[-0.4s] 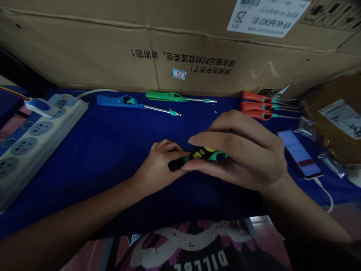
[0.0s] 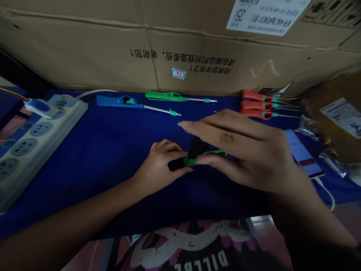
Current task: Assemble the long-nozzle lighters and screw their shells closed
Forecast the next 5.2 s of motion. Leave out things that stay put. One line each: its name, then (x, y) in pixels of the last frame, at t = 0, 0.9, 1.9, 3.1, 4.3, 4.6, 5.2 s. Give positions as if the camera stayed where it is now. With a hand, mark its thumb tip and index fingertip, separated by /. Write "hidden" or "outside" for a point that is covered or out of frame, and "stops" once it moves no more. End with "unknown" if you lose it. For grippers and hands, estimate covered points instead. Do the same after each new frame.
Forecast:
green long-nozzle lighter: (192, 160) (194, 161) (190, 156) hidden (194, 135) (192, 137) (200, 148)
black and yellow screwdriver: (197, 147) (204, 147) (197, 154) (208, 155) (213, 124) stops
right hand: (204, 157)/(185, 136) (206, 155)/(191, 140) (197, 159)/(178, 136) (203, 171)/(213, 147) (240, 132)/(231, 128) (235, 133)/(224, 134) (208, 152)/(201, 150)

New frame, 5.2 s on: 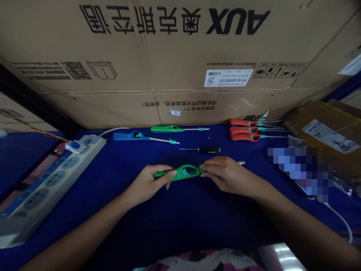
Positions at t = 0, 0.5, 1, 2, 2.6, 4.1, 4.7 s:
green long-nozzle lighter: (190, 172) (189, 172) (188, 173) (251, 125) (254, 126) stops
black and yellow screwdriver: (205, 150) (205, 150) (205, 150) hidden (206, 150) (219, 149) (219, 149)
blue lighter body: (133, 136) (133, 136) (133, 136) (133, 136) (133, 136) (181, 183) (181, 188)
blue lighter shell half: hidden hidden hidden hidden hidden (178, 180) (182, 167)
metal nozzle with wired gas tank: (160, 140) (160, 140) (160, 140) (160, 140) (160, 140) hidden (210, 185)
left hand: (177, 172)/(171, 184) (176, 171)/(173, 183) (176, 170)/(168, 187) (247, 131)/(244, 123) (165, 130)/(175, 124) (173, 191)/(179, 177) (172, 196)/(176, 181)
right hand: (202, 175)/(197, 174) (202, 176)/(197, 178) (202, 174)/(197, 177) (201, 176)/(207, 180) (209, 155)/(205, 152) (200, 181)/(199, 179) (203, 194)/(204, 182)

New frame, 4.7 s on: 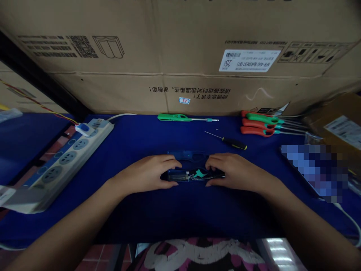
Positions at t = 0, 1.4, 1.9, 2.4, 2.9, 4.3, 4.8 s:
blue lighter shell half: (188, 157) (188, 140) stops
small teal trigger: (199, 174) (199, 186) (199, 186) (199, 186) (199, 188) (215, 149) (215, 149)
metal nozzle with wired gas tank: (217, 176) (217, 171) (217, 164) (222, 158) (224, 162) stops
left hand: (176, 184)/(182, 169) (181, 179)/(184, 170) (183, 176)/(190, 171) (183, 174)/(187, 167) (180, 179)/(185, 172) (180, 180)/(185, 177) (175, 174)/(182, 167)
right hand: (208, 184)/(210, 173) (211, 177)/(211, 171) (218, 167)/(214, 170) (218, 160)/(215, 158) (203, 189)/(199, 187) (190, 183)/(186, 176) (186, 181)/(185, 174)

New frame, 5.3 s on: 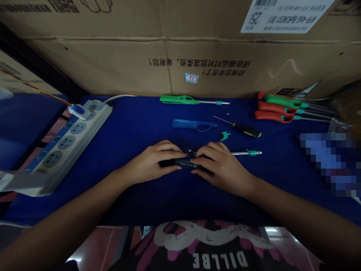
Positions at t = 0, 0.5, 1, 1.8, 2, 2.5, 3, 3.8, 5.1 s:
blue lighter body: (186, 165) (195, 166) (200, 163) stops
small teal trigger: (225, 136) (225, 137) (222, 136) (210, 146) (210, 147) (209, 149) (207, 154) (207, 156) (207, 158)
left hand: (179, 165)/(189, 158) (181, 167)/(192, 155) (194, 150)/(196, 149) (198, 151)/(203, 147) (197, 153)/(204, 147) (198, 154)/(203, 147) (198, 154)/(204, 150) (201, 154)/(204, 149) (201, 155)/(202, 153)
right hand: (193, 170)/(192, 164) (221, 143)/(214, 136) (225, 140)/(221, 135) (214, 150)/(210, 147) (213, 146)/(209, 146) (211, 152)/(212, 147) (211, 159)/(212, 155) (207, 159)/(212, 152) (210, 158)/(213, 155)

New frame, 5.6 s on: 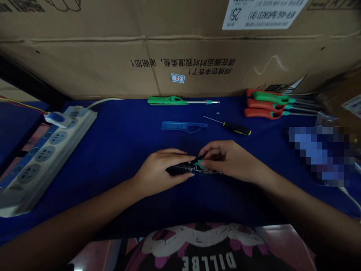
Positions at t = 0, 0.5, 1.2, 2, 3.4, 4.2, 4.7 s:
blue lighter body: (190, 169) (192, 168) (193, 166) (194, 166) (193, 166) (196, 166) (198, 165)
metal nozzle with wired gas tank: (219, 171) (220, 173) (225, 164) hidden hidden (232, 168) (230, 168)
left hand: (192, 171)/(197, 159) (192, 171)/(202, 161) (190, 172)/(200, 163) (189, 172)/(198, 163) (186, 171)/(199, 168) (184, 172)/(198, 168) (182, 171)/(201, 164)
right hand: (200, 165)/(199, 159) (205, 166)/(202, 158) (210, 162)/(205, 163) (211, 166)/(211, 171) (214, 166)/(211, 172) (223, 166)/(217, 162) (232, 170)/(220, 166)

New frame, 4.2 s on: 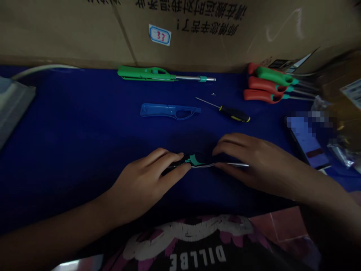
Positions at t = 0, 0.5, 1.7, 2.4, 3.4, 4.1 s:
right hand: (219, 162)/(212, 156) (227, 164)/(215, 161) (225, 169)/(214, 163) (208, 164)/(206, 164) (201, 164)/(201, 167) (203, 164)/(197, 168)

